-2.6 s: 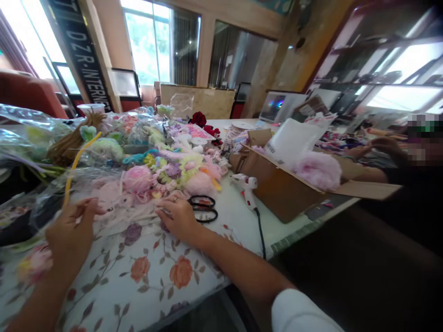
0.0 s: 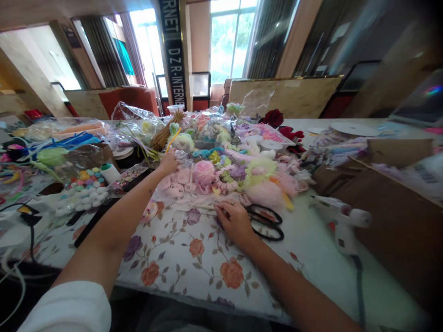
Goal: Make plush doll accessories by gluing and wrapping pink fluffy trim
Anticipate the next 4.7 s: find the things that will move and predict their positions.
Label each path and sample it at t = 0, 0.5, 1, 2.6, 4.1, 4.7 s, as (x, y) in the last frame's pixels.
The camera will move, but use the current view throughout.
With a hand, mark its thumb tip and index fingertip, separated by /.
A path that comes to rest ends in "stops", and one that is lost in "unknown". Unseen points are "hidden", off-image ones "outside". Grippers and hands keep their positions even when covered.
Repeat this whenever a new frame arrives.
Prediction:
clear plastic bag of pink plush ears: (176, 180) (174, 168) (172, 154) (178, 172) (173, 174) (173, 174)

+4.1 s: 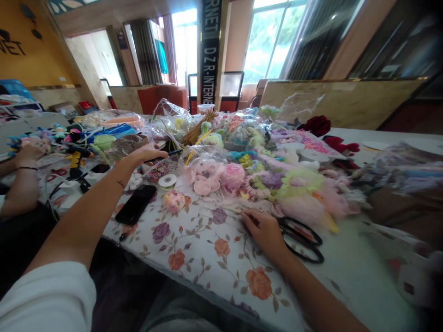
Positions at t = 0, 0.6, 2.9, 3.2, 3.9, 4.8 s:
white fuzzy strip: hidden hidden hidden (365, 180) (251, 190) (239, 213)
right hand: (244, 213)/(240, 215) (244, 215)/(240, 217) (348, 188)/(355, 183) (362, 166)/(369, 164) (263, 181)/(266, 183) (267, 209)/(268, 212)

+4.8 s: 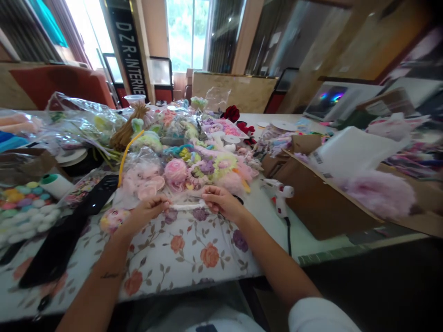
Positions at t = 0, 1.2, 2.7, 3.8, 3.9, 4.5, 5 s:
white fuzzy strip: (186, 206) (178, 235) stops
pale pink fluffy trim strand: (187, 197) (183, 198) (178, 201) (186, 202) (185, 202) (193, 199) (184, 202)
left hand: (169, 204)/(171, 207) (163, 199)/(162, 198) (154, 183)/(162, 188) (166, 200)/(168, 195) (165, 197)/(166, 194) (183, 205)/(179, 203) (166, 202)/(164, 199)
right hand: (203, 197)/(205, 198) (205, 197)/(206, 198) (196, 199)/(191, 192) (204, 202)/(209, 202) (204, 202)/(208, 202) (205, 193)/(215, 199) (203, 198)/(207, 203)

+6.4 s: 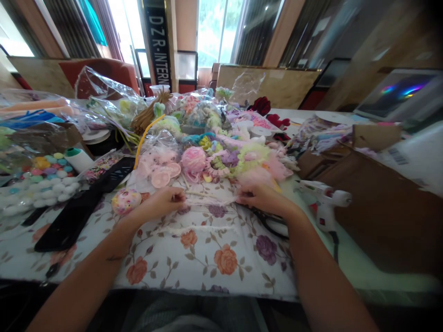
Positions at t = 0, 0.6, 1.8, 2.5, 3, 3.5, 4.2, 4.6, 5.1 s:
pale pink fluffy trim strand: (208, 198) (205, 197) (188, 195) (186, 196) (189, 198) (187, 198) (187, 198) (185, 197) (182, 197)
left hand: (185, 204)/(182, 205) (175, 191)/(177, 192) (168, 184)/(169, 190) (162, 193)/(164, 196) (165, 194)/(169, 197) (166, 191)/(170, 195) (164, 197)/(166, 199) stops
right hand: (237, 199)/(240, 204) (248, 203)/(249, 198) (206, 200)/(206, 204) (202, 200)/(202, 203) (210, 200)/(210, 204) (209, 203)/(211, 205) (208, 203)/(209, 204) (201, 198)/(202, 194) (194, 201)/(195, 201)

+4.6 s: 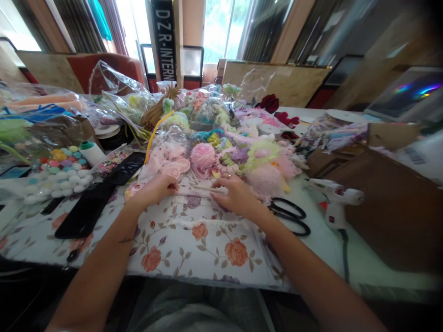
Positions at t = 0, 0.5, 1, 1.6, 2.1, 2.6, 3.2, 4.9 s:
white fuzzy strip: (199, 222) (199, 222) (199, 222) (191, 216) (190, 218) (192, 217) (197, 214) (278, 136)
pale pink fluffy trim strand: (196, 192) (193, 192) (197, 189) (189, 212) (188, 214) (191, 214) (195, 212) (219, 192)
left hand: (176, 191)/(176, 194) (175, 191)/(177, 194) (183, 194)/(182, 195) (169, 220)/(168, 214) (172, 223)/(169, 212) (172, 219)/(172, 217) (196, 223)/(198, 203) (202, 183)/(198, 177)
right hand: (212, 194)/(213, 190) (204, 196)/(205, 196) (211, 188)/(210, 194) (204, 210)/(204, 215) (205, 213)/(207, 218) (205, 215)/(208, 221) (206, 213)/(205, 218) (299, 116)/(289, 121)

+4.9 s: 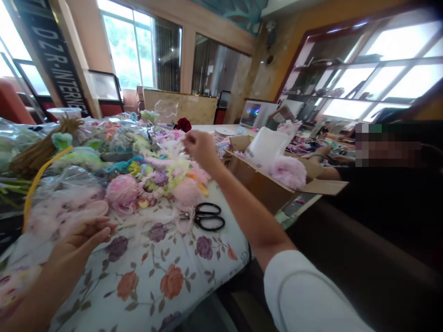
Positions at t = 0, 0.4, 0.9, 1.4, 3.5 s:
white fuzzy strip: (180, 157) (214, 140) hidden hidden hidden
large bundle of pink fluffy trim: (288, 172) (288, 172) (237, 182) (124, 205) (120, 250)
left hand: (113, 228)/(108, 221) (112, 229)/(110, 223) (95, 224)/(94, 219) (79, 225)/(84, 209) (118, 258)/(122, 212)
right hand: (184, 142)/(181, 146) (221, 141)/(221, 128) unknown

